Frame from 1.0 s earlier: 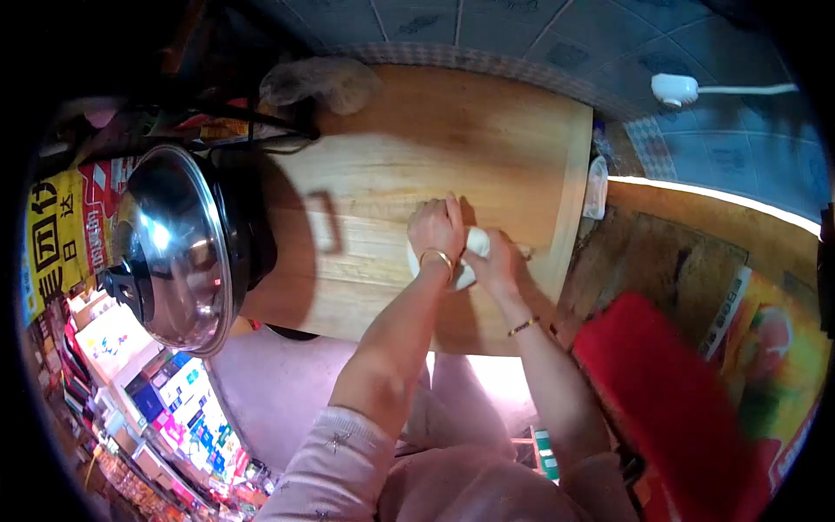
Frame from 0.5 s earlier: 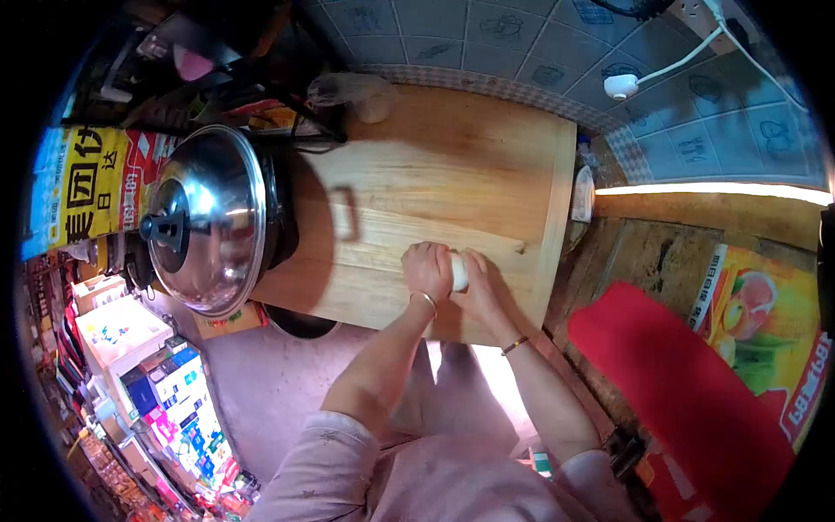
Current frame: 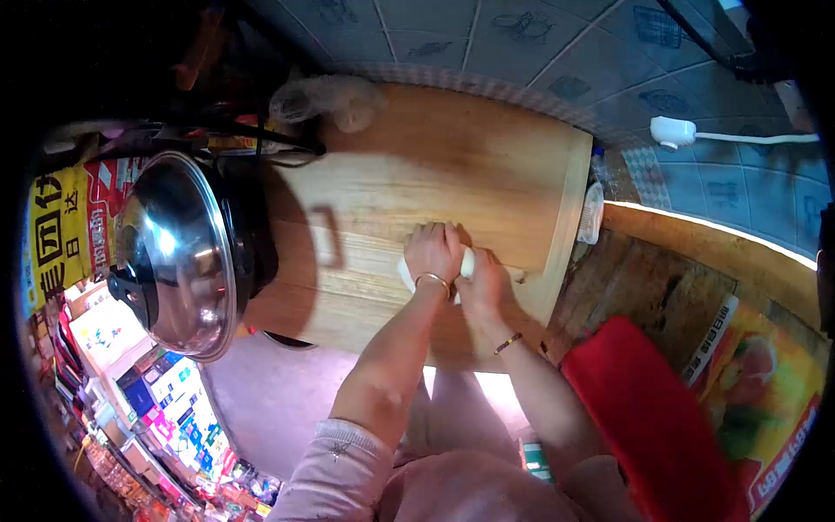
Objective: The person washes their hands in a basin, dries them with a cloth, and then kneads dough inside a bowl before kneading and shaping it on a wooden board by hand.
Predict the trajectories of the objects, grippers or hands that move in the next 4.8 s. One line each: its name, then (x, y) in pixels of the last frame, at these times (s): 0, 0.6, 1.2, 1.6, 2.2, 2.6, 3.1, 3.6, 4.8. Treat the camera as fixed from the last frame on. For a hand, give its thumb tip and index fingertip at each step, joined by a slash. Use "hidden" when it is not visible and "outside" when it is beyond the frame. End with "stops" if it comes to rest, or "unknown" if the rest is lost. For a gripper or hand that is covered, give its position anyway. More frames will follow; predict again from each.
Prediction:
white dough lump: (442, 268) (442, 299) (437, 254) (440, 297) (436, 246) (434, 282) (444, 245) (415, 300) (428, 318)
left hand: (450, 226)/(444, 234) (440, 270)/(439, 273) (446, 203)/(445, 218) (436, 275)/(434, 269) (441, 197)/(437, 207) (421, 258)/(422, 254) (441, 207)/(439, 214) (404, 252)/(411, 267) (411, 298)/(413, 290)
right hand: (463, 277)/(471, 252) (448, 317)/(463, 278) (458, 256)/(465, 229) (442, 320)/(452, 280) (458, 253)/(464, 222) (439, 297)/(445, 261) (455, 260)/(466, 227) (431, 305)/(425, 280) (437, 332)/(442, 295)

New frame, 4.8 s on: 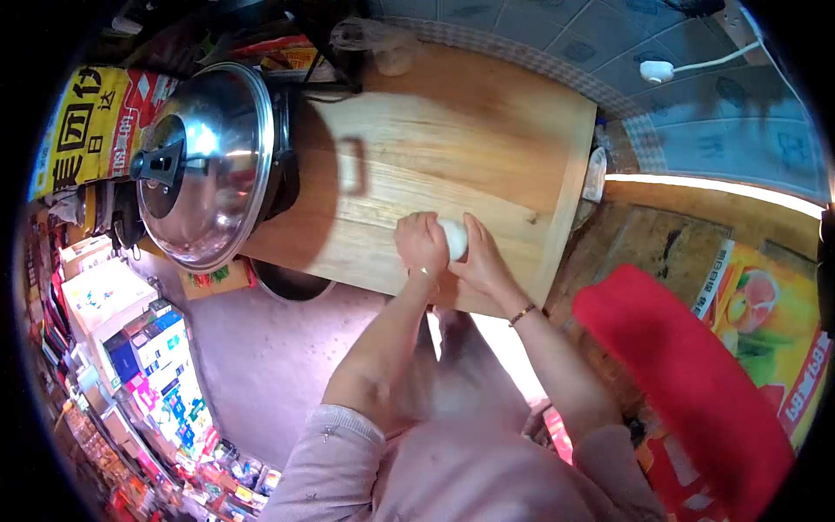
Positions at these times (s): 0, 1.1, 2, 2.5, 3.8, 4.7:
white dough lump: (446, 239) (444, 223) (426, 204) (438, 174) (427, 162) (437, 177)
left hand: (432, 217)/(433, 213) (432, 203)/(436, 203) (416, 180)/(417, 185) (427, 144)/(428, 155) (424, 119)/(425, 139) (421, 145)/(424, 157)
right hand: (454, 253)/(462, 215) (450, 246)/(463, 207) (435, 220)/(441, 185) (450, 189)/(453, 162) (444, 164)/(452, 153) (449, 188)/(455, 168)

